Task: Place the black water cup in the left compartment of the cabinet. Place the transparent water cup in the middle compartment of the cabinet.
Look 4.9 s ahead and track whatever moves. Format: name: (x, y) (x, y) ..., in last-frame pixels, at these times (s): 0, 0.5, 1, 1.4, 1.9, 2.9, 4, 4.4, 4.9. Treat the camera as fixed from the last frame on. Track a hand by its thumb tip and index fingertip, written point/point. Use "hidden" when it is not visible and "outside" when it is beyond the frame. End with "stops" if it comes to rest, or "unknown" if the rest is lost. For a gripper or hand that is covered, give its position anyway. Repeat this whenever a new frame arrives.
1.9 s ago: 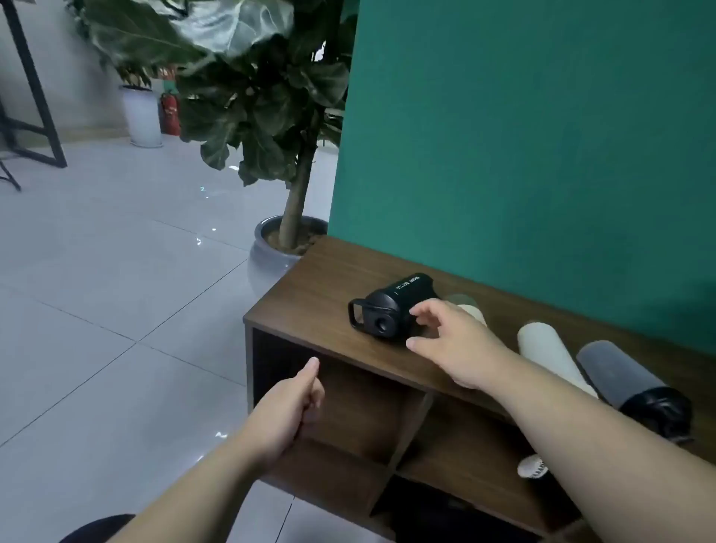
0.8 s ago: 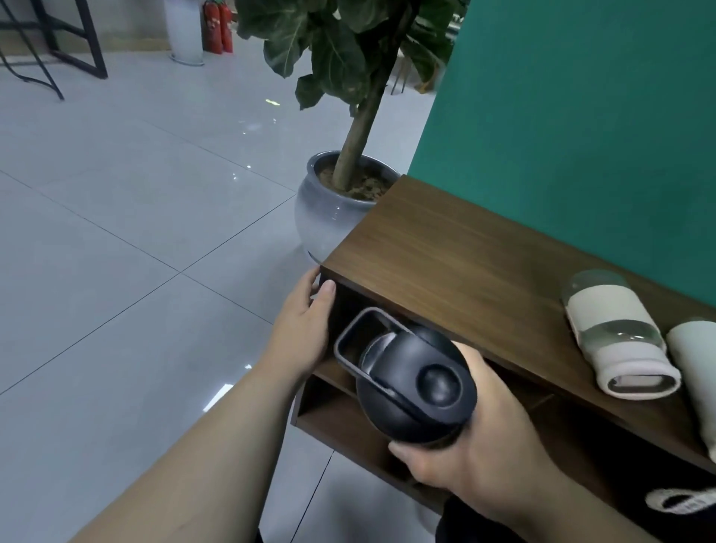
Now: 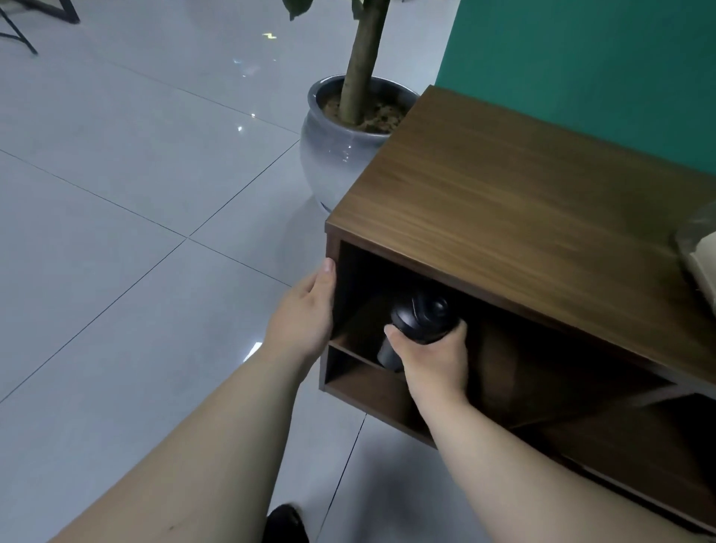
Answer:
black water bottle with loop handle: (414, 328) (392, 313) (390, 320) stops
transparent cup with pink lid and cream sleeve: (701, 257) (701, 257) (701, 257) (701, 257) outside (496, 408) (486, 359) (492, 361) (495, 367)
left hand: (324, 254)/(339, 270) (325, 258)/(338, 261) (344, 274)/(338, 267) (430, 319)/(415, 314) (511, 392)/(517, 395) (479, 400)/(495, 414) (465, 367)/(482, 360) (468, 371)/(483, 369) (593, 425)/(602, 432)
right hand: (384, 328)/(439, 315) (356, 318)/(420, 313) (381, 375)/(438, 334) (570, 418)/(572, 393) outside (505, 455)/(545, 372) (475, 371)/(507, 340) (473, 381)/(518, 337) outside

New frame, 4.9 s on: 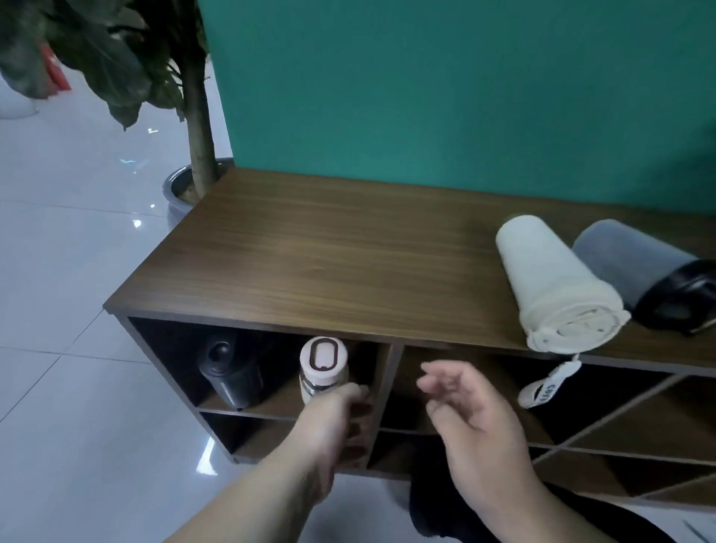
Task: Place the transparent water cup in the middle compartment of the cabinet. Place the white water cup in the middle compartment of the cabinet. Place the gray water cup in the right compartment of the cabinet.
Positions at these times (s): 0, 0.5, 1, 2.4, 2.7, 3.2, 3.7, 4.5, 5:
white tumbler with strap: (557, 286) (533, 281) (517, 318) (440, 390) (441, 389) (443, 388) stops
gray shaker cup with black lid: (649, 274) (649, 274) (649, 274) (649, 274) (649, 274) (649, 274) (649, 274) (636, 288) (566, 434)
left hand: (368, 396)/(376, 398) (438, 405)/(448, 411) (411, 395)/(429, 417) (421, 391)/(447, 399) (421, 388)/(443, 391) (411, 394)/(436, 414) (482, 422)/(497, 438) (497, 428)/(511, 434) (490, 425)/(508, 447)
right hand: (428, 406)/(417, 372) (499, 329)/(629, 276) (558, 387)/(654, 299) (443, 405)/(444, 382) (441, 400)/(445, 379) (462, 406)/(462, 346) (599, 397)/(591, 383) (643, 306)/outside (587, 473)/(614, 391)

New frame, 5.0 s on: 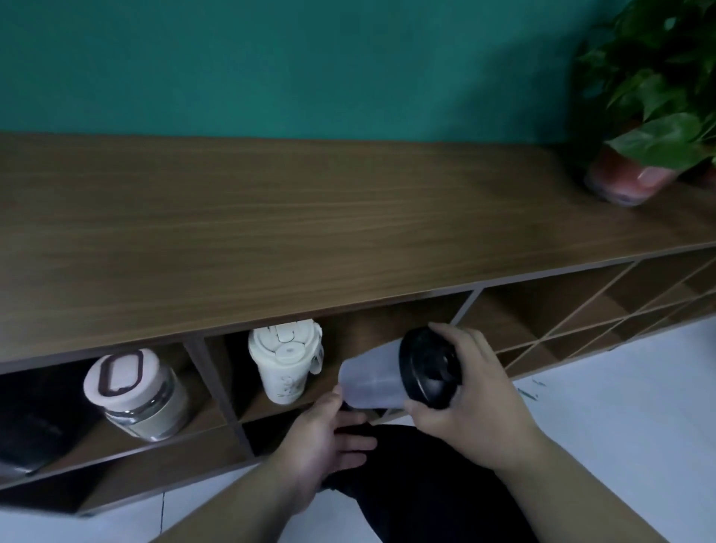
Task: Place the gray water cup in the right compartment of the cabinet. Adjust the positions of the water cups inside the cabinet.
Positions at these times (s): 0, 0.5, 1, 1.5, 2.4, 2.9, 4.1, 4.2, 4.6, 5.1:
gray shaker cup with black lid: (397, 372) (378, 365) (379, 357) (379, 354) (378, 351) (377, 351) (378, 345) stops
left hand: (337, 384)/(359, 397) (358, 366)/(379, 388) (355, 354)/(382, 380) (354, 348)/(388, 385) (355, 341)/(393, 385) (354, 344)/(393, 383) (323, 403)/(337, 420) (308, 402)/(323, 419) (254, 360)/(286, 387) (247, 344)/(285, 367)
right hand: (407, 407)/(424, 322) (388, 382)/(371, 336) (384, 372)/(375, 306) (367, 359)/(385, 314) (380, 369)/(386, 320) (380, 368)/(387, 321) (357, 375)/(374, 315) (320, 387)/(349, 311) (284, 382)/(305, 314) (279, 378)/(291, 329)

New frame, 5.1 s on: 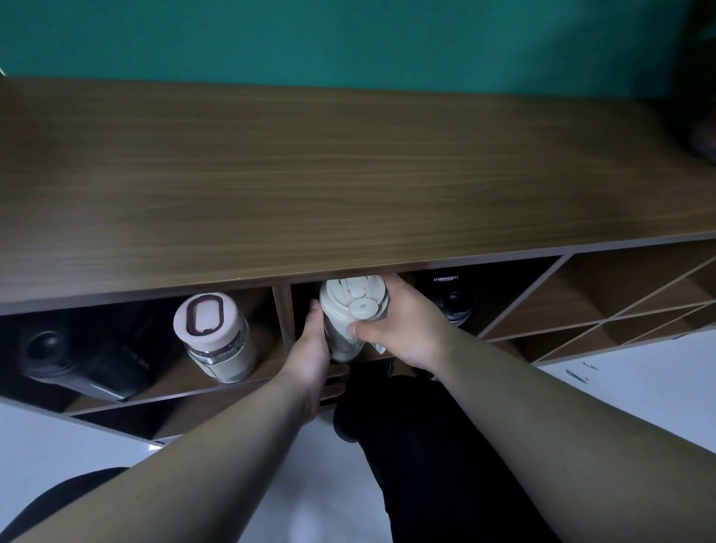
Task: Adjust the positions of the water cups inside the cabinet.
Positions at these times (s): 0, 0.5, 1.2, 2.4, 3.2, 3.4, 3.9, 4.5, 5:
black water bottle with loop handle: (84, 363) (84, 363) (84, 363) (84, 363) (84, 363) (84, 363) (92, 356) (101, 351) (101, 352)
transparent cup with pink lid and cream sleeve: (216, 338) (216, 338) (216, 338) (214, 330) (215, 331) (183, 340) (187, 328) stops
left hand: (315, 297)/(350, 323) (315, 299)/(349, 321) (313, 311)/(345, 342) (219, 356)/(200, 325) (231, 371)/(192, 332) (195, 428)/(190, 398) (65, 400)/(29, 374) (77, 383)/(51, 367) (67, 387)/(60, 369)
right hand: (348, 332)/(358, 286) (350, 331)/(359, 285) (355, 337)/(372, 281) (185, 356)/(198, 308) (181, 369)/(208, 304) (157, 382)/(176, 308) (55, 388)/(82, 320) (41, 388)/(65, 327) (47, 380)/(84, 314)

